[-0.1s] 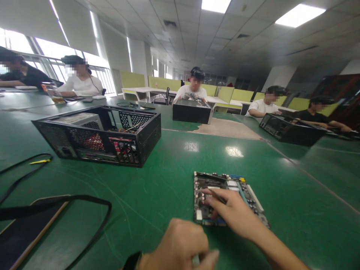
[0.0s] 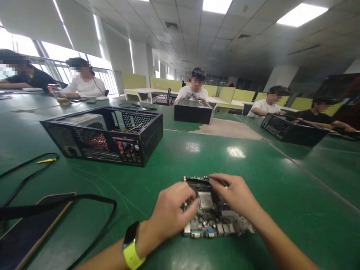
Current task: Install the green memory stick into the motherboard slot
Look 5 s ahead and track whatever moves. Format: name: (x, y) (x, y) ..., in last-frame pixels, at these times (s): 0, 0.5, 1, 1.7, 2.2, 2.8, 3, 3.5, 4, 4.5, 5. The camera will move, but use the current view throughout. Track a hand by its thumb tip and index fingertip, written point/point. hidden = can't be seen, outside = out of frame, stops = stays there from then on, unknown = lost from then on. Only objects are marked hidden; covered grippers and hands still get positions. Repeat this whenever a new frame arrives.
motherboard: (217, 208) (213, 224) (213, 224) (213, 224) (213, 224) (213, 224) (213, 224) (213, 224) (219, 222) (280, 168) (282, 168)
green memory stick: (219, 181) (203, 185) (202, 183) (201, 186) (201, 185) (200, 185) (200, 185) (209, 198) (165, 234) (270, 174) (277, 173)
left hand: (196, 202)/(194, 207) (189, 185)/(189, 183) (186, 183)/(189, 180) (185, 185)/(191, 183) (185, 182)/(191, 182) (184, 184)/(189, 182) (184, 185)/(189, 184) (183, 166)/(178, 176) (181, 167)/(176, 175) (182, 171)/(178, 178) (168, 155)/(164, 143)
right hand: (210, 184)/(206, 181) (214, 188)/(217, 191) (216, 186)/(216, 190) (216, 190)/(213, 189) (218, 188)/(216, 189) (218, 189)/(215, 188) (217, 190)/(215, 189) (203, 201)/(204, 203) (168, 242)/(172, 233) (268, 175)/(267, 174) (271, 174)/(275, 172)

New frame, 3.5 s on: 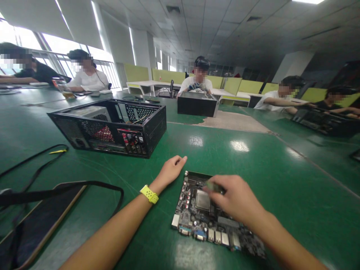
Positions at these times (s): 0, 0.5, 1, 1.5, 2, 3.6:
motherboard: (217, 213) (223, 210) (287, 160) stops
green memory stick: (214, 187) (170, 220) (277, 166) (284, 165) (287, 176) hidden
left hand: (188, 157)/(183, 167) (186, 158)/(181, 166) (187, 162)/(182, 169) (172, 146)/(167, 133) (147, 124)/(142, 128) (196, 165)/(201, 161)
right hand: (207, 191)/(209, 193) (174, 227)/(177, 219) (275, 167)/(273, 166) (278, 166)/(282, 164) (275, 174)/(273, 176) (218, 165)/(216, 161)

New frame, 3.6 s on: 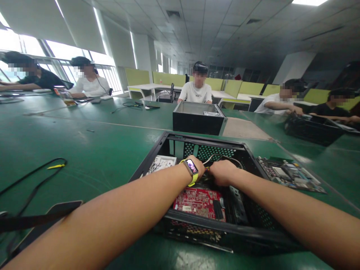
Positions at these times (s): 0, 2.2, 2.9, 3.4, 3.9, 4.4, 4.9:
motherboard: (290, 174) (290, 174) (290, 174) (289, 174) (267, 192) (199, 226) (197, 228)
green memory stick: hidden hidden hidden hidden hidden (227, 201) (195, 190)

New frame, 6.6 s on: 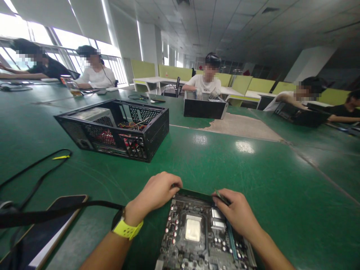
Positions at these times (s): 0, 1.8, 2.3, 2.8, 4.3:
motherboard: (205, 234) (204, 231) (236, 215) (304, 176) (316, 177)
green memory stick: (197, 195) (181, 260) (195, 222) (301, 186) hidden
left hand: (176, 189)/(180, 192) (177, 175)/(168, 183) (170, 170)/(161, 182) (160, 150)/(152, 140) (206, 177)/(207, 175)
right hand: (215, 198)/(212, 201) (181, 255)/(180, 246) (198, 224)/(197, 219) (298, 185)/(297, 185) (225, 187)/(221, 180)

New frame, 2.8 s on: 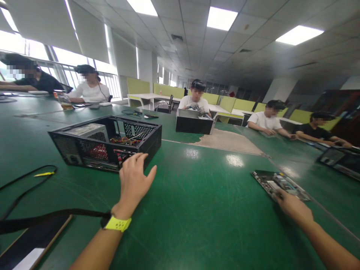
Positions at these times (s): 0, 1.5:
left hand: (154, 164)/(147, 154) (195, 189)/(197, 188)
right hand: (276, 195)/(276, 195) (212, 198)/(209, 192)

